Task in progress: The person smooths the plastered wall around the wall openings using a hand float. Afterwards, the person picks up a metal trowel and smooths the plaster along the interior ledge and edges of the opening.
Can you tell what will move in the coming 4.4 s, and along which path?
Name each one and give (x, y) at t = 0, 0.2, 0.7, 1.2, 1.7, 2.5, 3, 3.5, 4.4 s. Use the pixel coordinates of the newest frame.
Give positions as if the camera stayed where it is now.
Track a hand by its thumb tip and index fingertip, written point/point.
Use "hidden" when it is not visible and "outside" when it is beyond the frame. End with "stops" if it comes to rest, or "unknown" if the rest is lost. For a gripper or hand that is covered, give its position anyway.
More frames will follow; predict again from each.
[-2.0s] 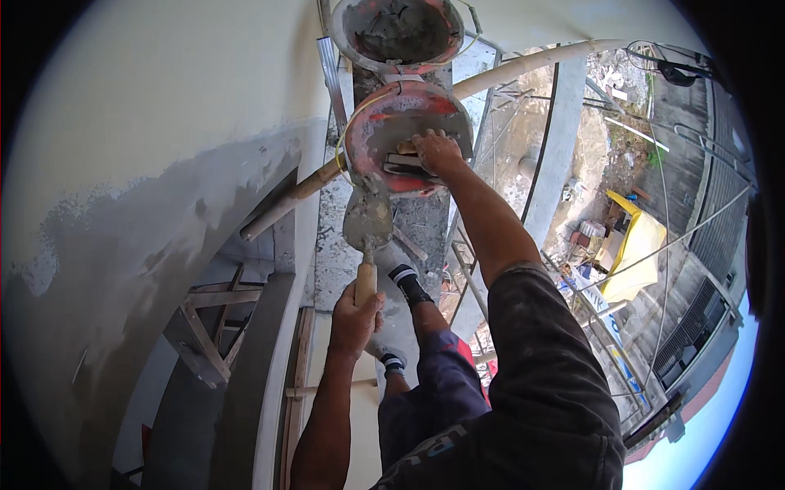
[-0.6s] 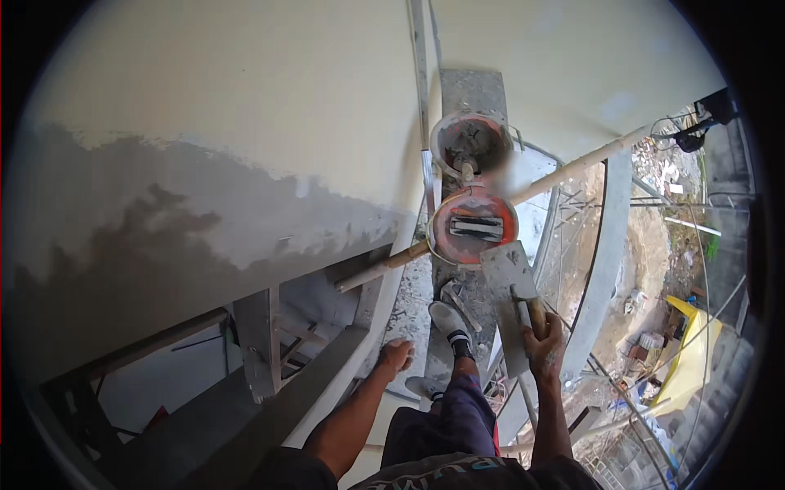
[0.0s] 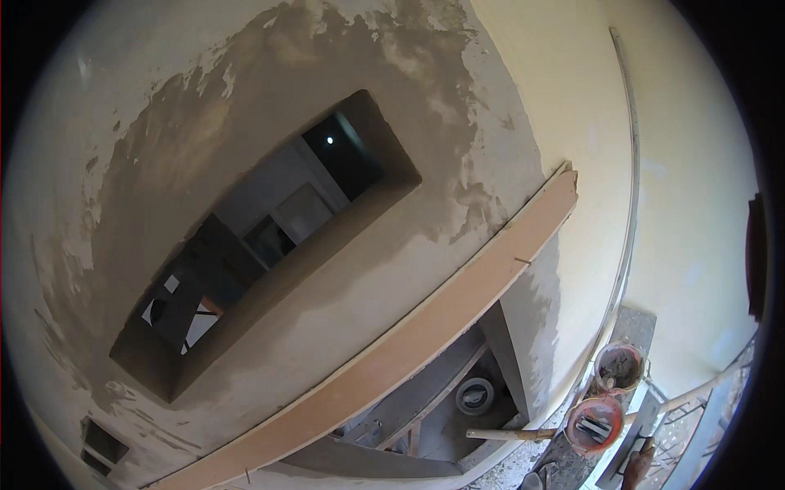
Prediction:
rectangular steel finishing trowel: (630, 443) (598, 467) (573, 373) (572, 280) (514, 219) (495, 185) (498, 180) (539, 175) (486, 192)
left hand: outside outside outside/(351, 463) (409, 464)/(388, 422) (459, 415)/(430, 370) (455, 408)/(432, 365) (450, 411)/(431, 369) (444, 410)/(425, 373) (400, 154)/(359, 162)
right hand: (634, 442)/(640, 442) (601, 469)/(608, 466) (584, 422)/(568, 385) (518, 395)/(542, 333) (465, 336)/(495, 268) (466, 302)/(483, 237) (467, 296)/(480, 227) (514, 290)/(538, 231) (510, 291)/(518, 248)

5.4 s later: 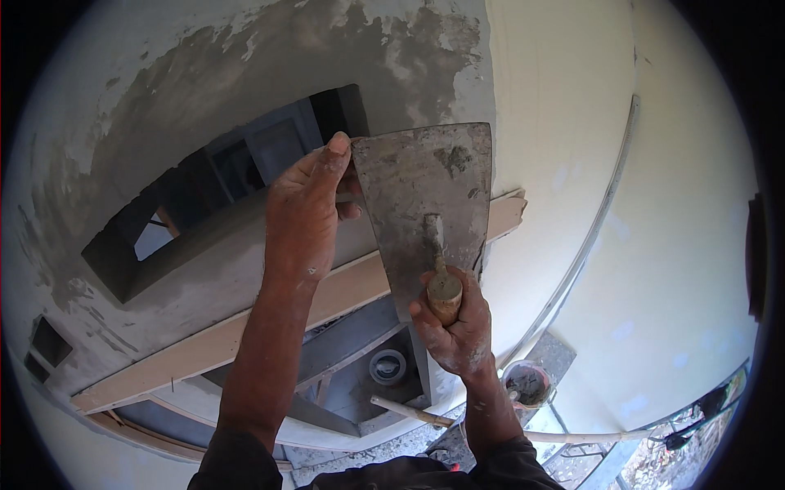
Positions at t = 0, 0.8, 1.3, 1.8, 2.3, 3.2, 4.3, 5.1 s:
rectangular steel finishing trowel: (427, 220) (431, 153) (425, 152) (442, 154) (434, 158) (408, 147) (214, 117) (242, 98)
left hand: (338, 135)/(364, 156) (290, 249)/(305, 214) (251, 297)/(270, 256) (240, 311)/(256, 261) (229, 311)/(251, 267) (174, 330)/(172, 243) (266, 82)/(252, 50) (331, 40)/(296, 36)
right hand: (414, 306)/(436, 273) (424, 212)/(444, 193) (424, 209)/(443, 185) (433, 207)/(451, 188) (432, 206)/(445, 192) (448, 239)/(435, 203) (167, 211)/(200, 162) (207, 166)/(227, 131)

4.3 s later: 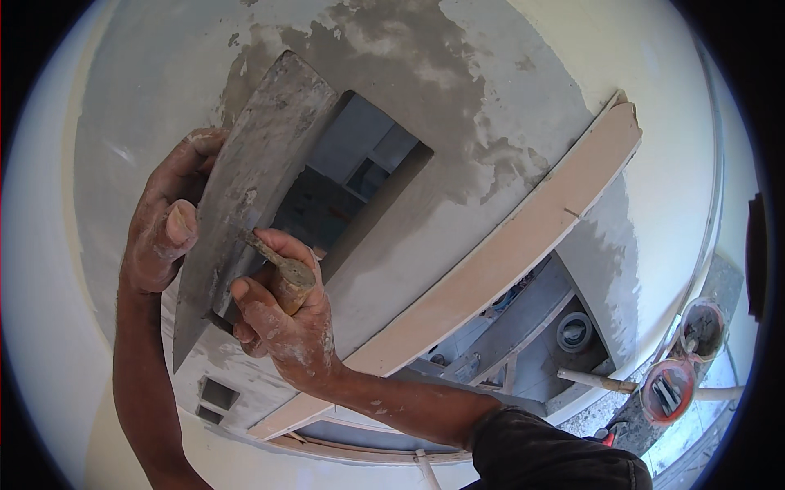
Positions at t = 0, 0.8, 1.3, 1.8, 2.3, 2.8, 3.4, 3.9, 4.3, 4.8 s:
rectangular steel finishing trowel: (245, 202) (245, 183) (240, 185) (236, 189) (238, 203) (238, 219) (235, 243) (233, 240) (231, 237) (231, 234)
left hand: (186, 213)/(232, 139) (217, 126)/(253, 103) (219, 125)/(256, 98) (226, 126)/(256, 102) (231, 154)/(257, 119) (233, 184)/(253, 141) (237, 220)/(249, 174) (235, 251)/(246, 197) (225, 218)/(242, 159) (228, 208)/(244, 155)
right hand: (241, 291)/(260, 237) (240, 254)/(261, 207) (242, 252)/(261, 207) (243, 251)/(261, 204) (247, 265)/(260, 219) (245, 279)/(257, 233) (245, 297)/(253, 255) unknown

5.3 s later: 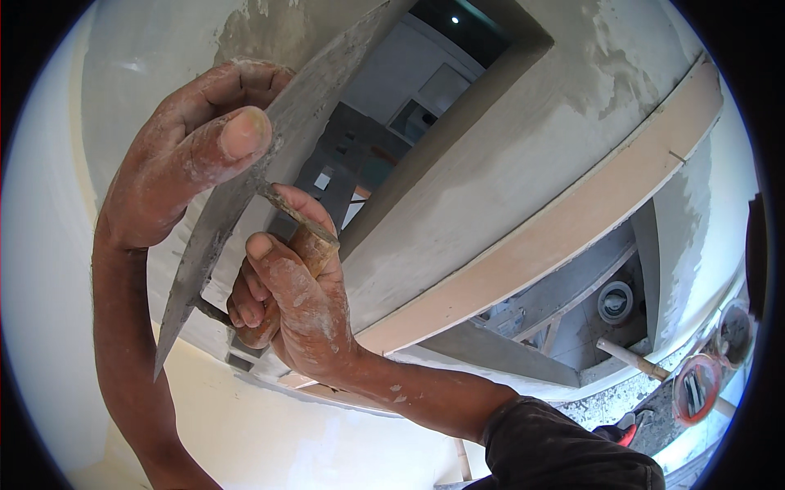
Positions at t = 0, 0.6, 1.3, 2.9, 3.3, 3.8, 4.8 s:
rectangular steel finishing trowel: (245, 181) (240, 215) (239, 252) (231, 299) (396, 364) hidden hidden
left hand: (255, 128)/(274, 87) (244, 189)/(260, 136) (243, 248)/(253, 185) (234, 297)/(240, 249) (207, 379)/(214, 326) (487, 421)/(486, 413) (621, 425)/(632, 403)
right hand: (262, 243)/(275, 190) (253, 275)/(261, 226) (250, 300)/(252, 260) (246, 328)/(247, 293) (395, 407)/(395, 382) unknown

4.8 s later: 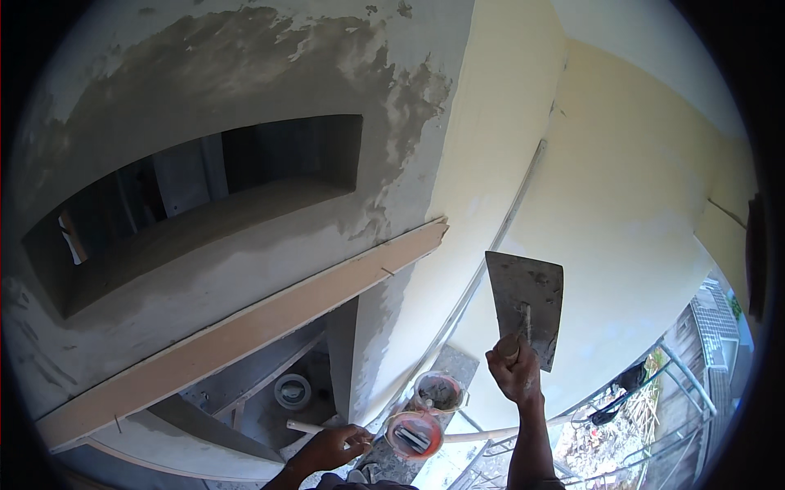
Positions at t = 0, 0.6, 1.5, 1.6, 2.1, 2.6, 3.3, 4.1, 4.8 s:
rectangular steel finishing trowel: (525, 311) (470, 171) (431, 151) (426, 154) (439, 150) (443, 148) (429, 150) (433, 142) (427, 143)
left hand: (372, 451)/(368, 437) (359, 467)/(355, 458) (349, 457)/(346, 449) (348, 456)/(346, 448) (346, 457)/(344, 448) stops
right hand: (492, 354)/(501, 350) (473, 227)/(475, 208) (421, 207)/(427, 184) (413, 210)/(421, 181) (433, 208)/(434, 175) (431, 197)/(444, 183) (420, 204)/(428, 196) (421, 195)/(431, 188) (418, 197)/(424, 184)

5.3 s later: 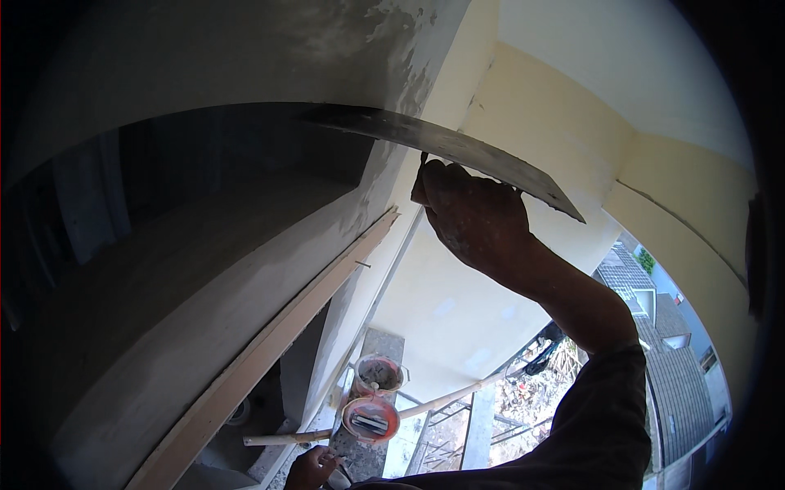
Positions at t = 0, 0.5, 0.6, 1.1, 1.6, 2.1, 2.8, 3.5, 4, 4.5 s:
rectangular steel finishing trowel: (449, 145) (446, 199) (454, 199) (463, 195) (460, 155) (455, 157) (426, 233) (388, 216) (393, 202) (407, 243)
right hand: (430, 192)/(445, 185) (429, 265)/(446, 251) (439, 289)/(454, 272) (453, 257)/(461, 246) (443, 198)/(459, 191) (442, 205)/(450, 186) (374, 283)/(388, 281) (336, 260)/(351, 264) (338, 244)/(349, 249) (365, 294)/(372, 294)

